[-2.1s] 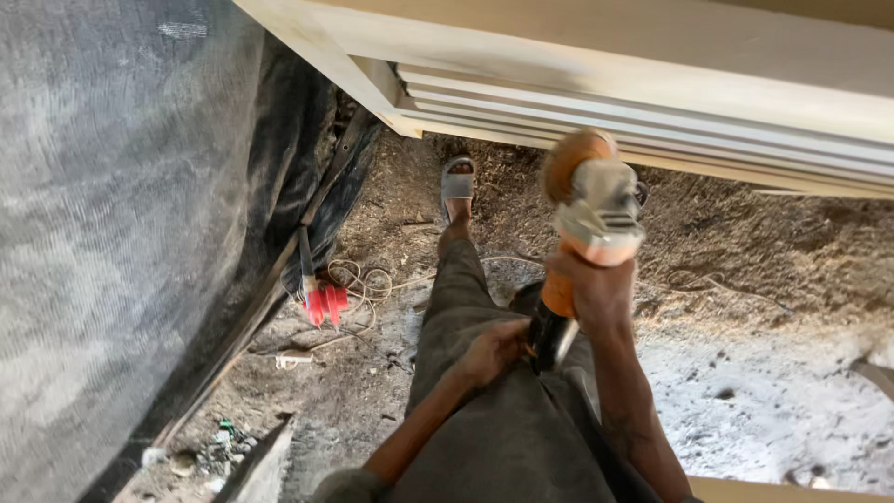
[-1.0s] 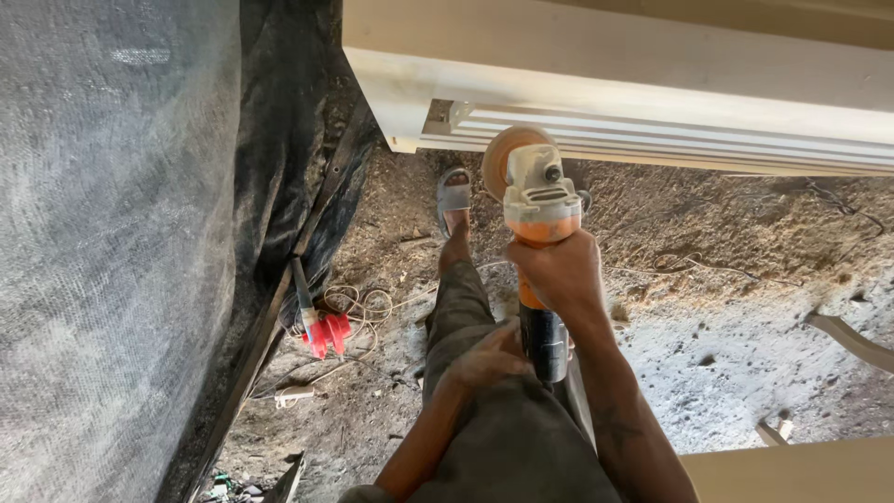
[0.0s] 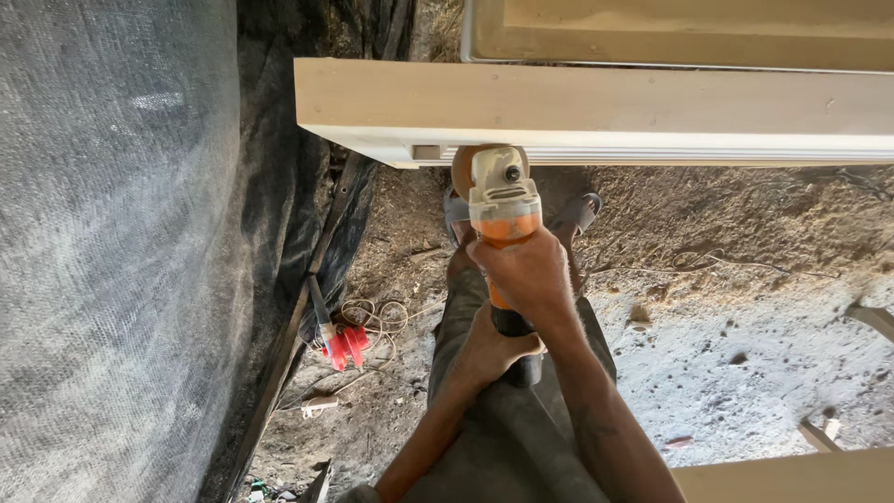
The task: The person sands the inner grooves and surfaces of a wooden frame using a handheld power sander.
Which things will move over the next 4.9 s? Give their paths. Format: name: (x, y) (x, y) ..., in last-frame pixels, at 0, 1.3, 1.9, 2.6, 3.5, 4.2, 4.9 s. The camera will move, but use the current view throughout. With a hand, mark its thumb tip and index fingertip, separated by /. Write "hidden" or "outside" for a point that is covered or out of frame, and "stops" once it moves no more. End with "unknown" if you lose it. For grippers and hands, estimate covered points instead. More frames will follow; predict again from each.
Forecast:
orange and grey handheld power sander: (506, 233) (502, 231) (629, 232) (523, 224) (543, 221) (644, 227) (644, 221)
left hand: (542, 343)/(537, 310) (537, 337)/(530, 309) (629, 342)/(619, 315) (551, 329)/(547, 310) (571, 325)/(566, 303) (667, 326)/(654, 305) (658, 319)/(640, 300)
right hand: (477, 250)/(491, 242) (470, 239)/(490, 228) (587, 238)/(598, 238) (484, 236)/(501, 229) (506, 229)/(522, 223) (616, 235)/(629, 228) (622, 230)/(633, 228)

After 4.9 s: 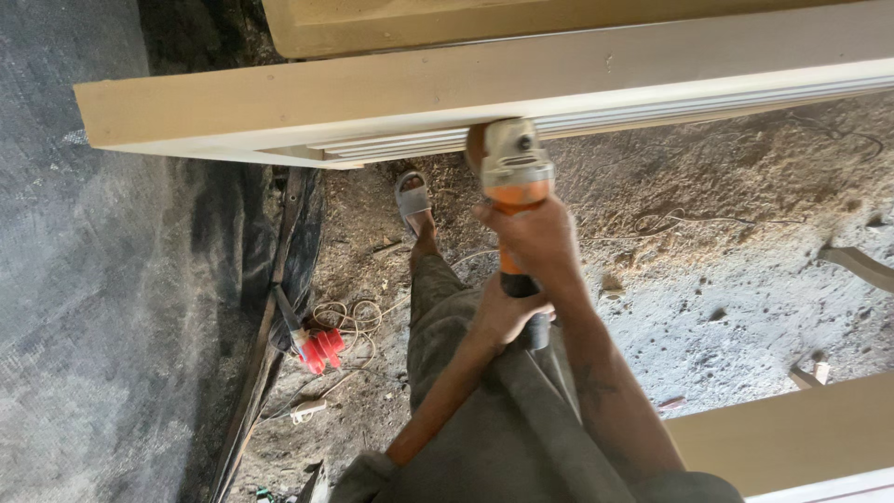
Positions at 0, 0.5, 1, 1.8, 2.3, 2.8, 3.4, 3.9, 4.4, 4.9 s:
orange and grey handheld power sander: (518, 201) (501, 214) (641, 198) (565, 191) (644, 198) (765, 208) (600, 220) (712, 226) (842, 210) (686, 220)
left hand: (556, 301)/(542, 283) (552, 304)/(539, 279) (683, 291)/(663, 273) (599, 282)/(589, 268) (681, 291)/(667, 278) (772, 307)/(754, 287) (635, 303)/(624, 290) (753, 313)/(729, 286) (857, 311)/(832, 295) (721, 311)/(710, 297)
right hand: (477, 215)/(500, 210) (464, 231)/(487, 211) (608, 213)/(624, 210) (539, 201)/(558, 183) (614, 211)/(630, 206) (735, 212)/(739, 209) (589, 234)/(602, 223) (701, 244)/(707, 229) (805, 228)/(816, 214) (669, 242)/(670, 236)

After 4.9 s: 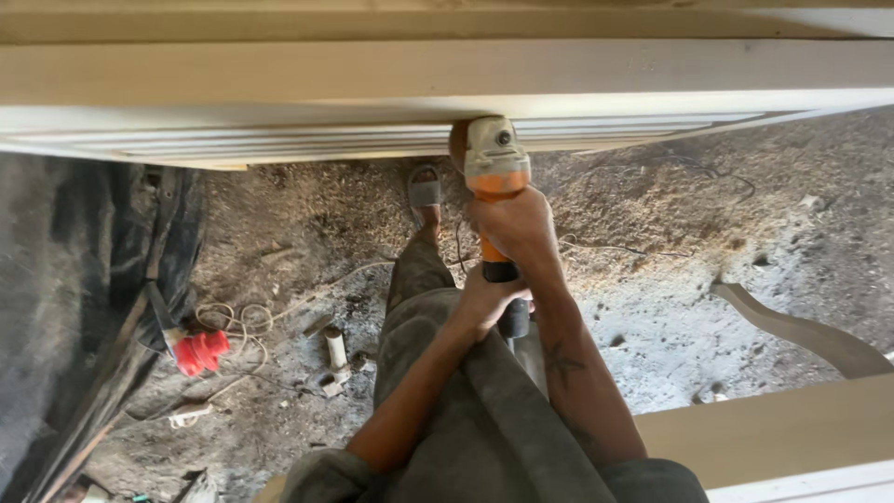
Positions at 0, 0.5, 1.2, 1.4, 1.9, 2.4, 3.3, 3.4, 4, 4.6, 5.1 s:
orange and grey handheld power sander: (499, 190) (542, 204) (649, 203) (611, 201) (585, 199) (668, 208) (550, 199) (563, 196) (660, 239) (575, 253) (431, 238)
left hand: (535, 284)/(529, 272) (586, 296)/(572, 278) (666, 304)/(647, 287) (635, 299)/(623, 281) (625, 293)/(614, 272) (694, 306)/(674, 289) (587, 288)/(578, 269) (599, 290)/(589, 271) (543, 243)/(519, 229) (363, 164)/(323, 151) (453, 318)/(459, 289)
right hand: (477, 207)/(484, 205) (510, 228)/(523, 218) (613, 222)/(634, 208) (580, 219)/(594, 209) (564, 220)/(576, 210) (637, 227)/(653, 219) (528, 216)/(541, 201) (542, 215)/(556, 205) (631, 254)/(638, 242) (551, 268)/(563, 262) (401, 260)/(411, 247)

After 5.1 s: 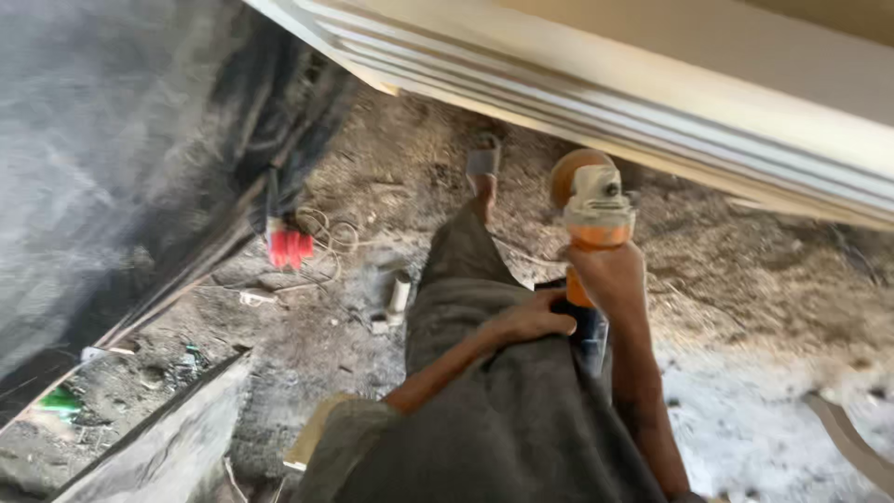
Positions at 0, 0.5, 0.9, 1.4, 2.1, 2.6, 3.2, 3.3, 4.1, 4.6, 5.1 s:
orange and grey handheld power sander: (594, 243) (374, 162) (338, 140) (347, 137) (358, 138) (391, 150) (390, 149) (416, 161) (427, 161) (519, 212) (475, 186)
left hand: (578, 329)/(588, 301) (408, 256)/(410, 242) (352, 242)/(360, 219) (359, 238)/(368, 220) (362, 237)/(371, 220) (386, 247)/(393, 230) (390, 243)/(398, 224) (412, 252)/(420, 232) (428, 248)/(434, 230) (509, 292)/(510, 272) (464, 266)/(466, 249)
right hand: (563, 256)/(574, 246) (337, 174)/(366, 159) (290, 135)/(322, 127) (300, 121)/(335, 113) (310, 118)/(346, 118) (346, 133)/(376, 131) (350, 135)/(384, 131) (378, 148)/(406, 149) (400, 151)/(429, 153) (501, 206)/(516, 201) (457, 178)/(480, 179)

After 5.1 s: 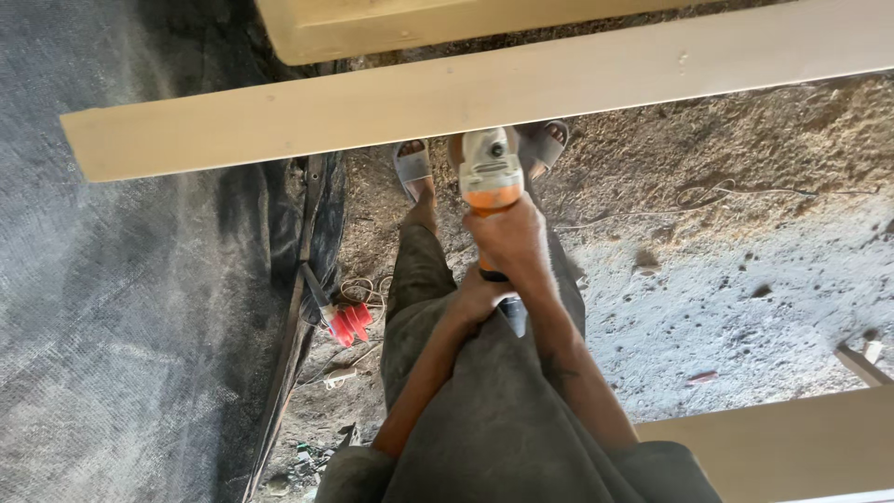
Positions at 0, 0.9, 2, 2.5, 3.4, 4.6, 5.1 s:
orange and grey handheld power sander: (493, 205) (625, 197) (575, 207) (684, 200) (577, 194) (740, 205) (640, 210)
left hand: (522, 286)/(517, 266) (651, 284)/(640, 259) (607, 285)/(595, 262) (703, 286)/(688, 269) (598, 276)/(591, 256) (739, 297)/(735, 277) (652, 290)/(644, 264)
right hand: (468, 215)/(493, 201) (600, 212)/(616, 200) (561, 221)/(578, 202) (666, 215)/(680, 201) (569, 211)/(583, 196) (719, 223)/(732, 218) (639, 236)/(647, 219)

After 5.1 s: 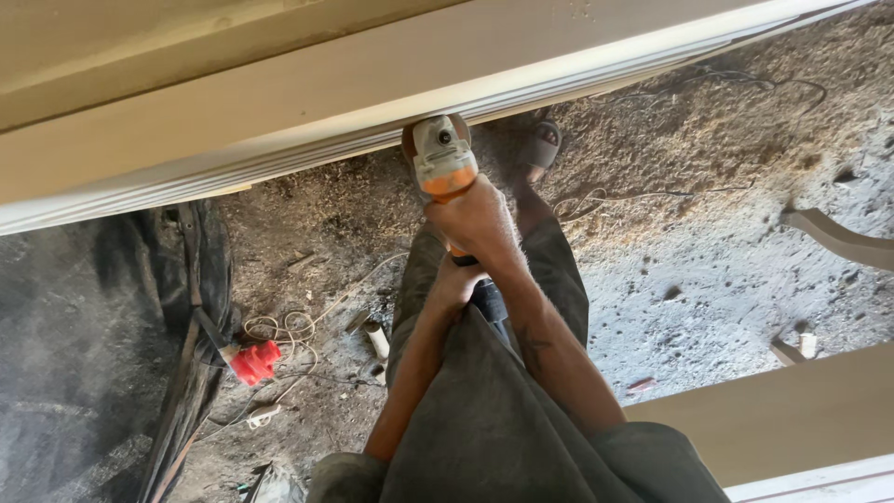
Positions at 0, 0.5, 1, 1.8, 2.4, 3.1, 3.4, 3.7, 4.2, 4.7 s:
orange and grey handheld power sander: (451, 187) (546, 165) (631, 152) (539, 168) (647, 172) (649, 168) (631, 173) (650, 174) (548, 190) (496, 248)
left hand: (494, 266)/(489, 244) (589, 242)/(581, 226) (669, 234)/(656, 222) (576, 240)/(567, 225) (667, 250)/(657, 237) (666, 241)/(649, 220) (651, 243)/(641, 229) (663, 248)/(650, 231) (568, 269)/(559, 247) (486, 301)/(483, 276)
right hand: (431, 207)/(447, 193) (531, 190)/(544, 171) (610, 171)/(622, 160) (532, 188)/(548, 175) (645, 178)/(649, 174) (646, 176)/(655, 170) (635, 177)/(640, 174) (646, 177)/(649, 171) (539, 208)/(550, 199) (486, 257)/(495, 247)

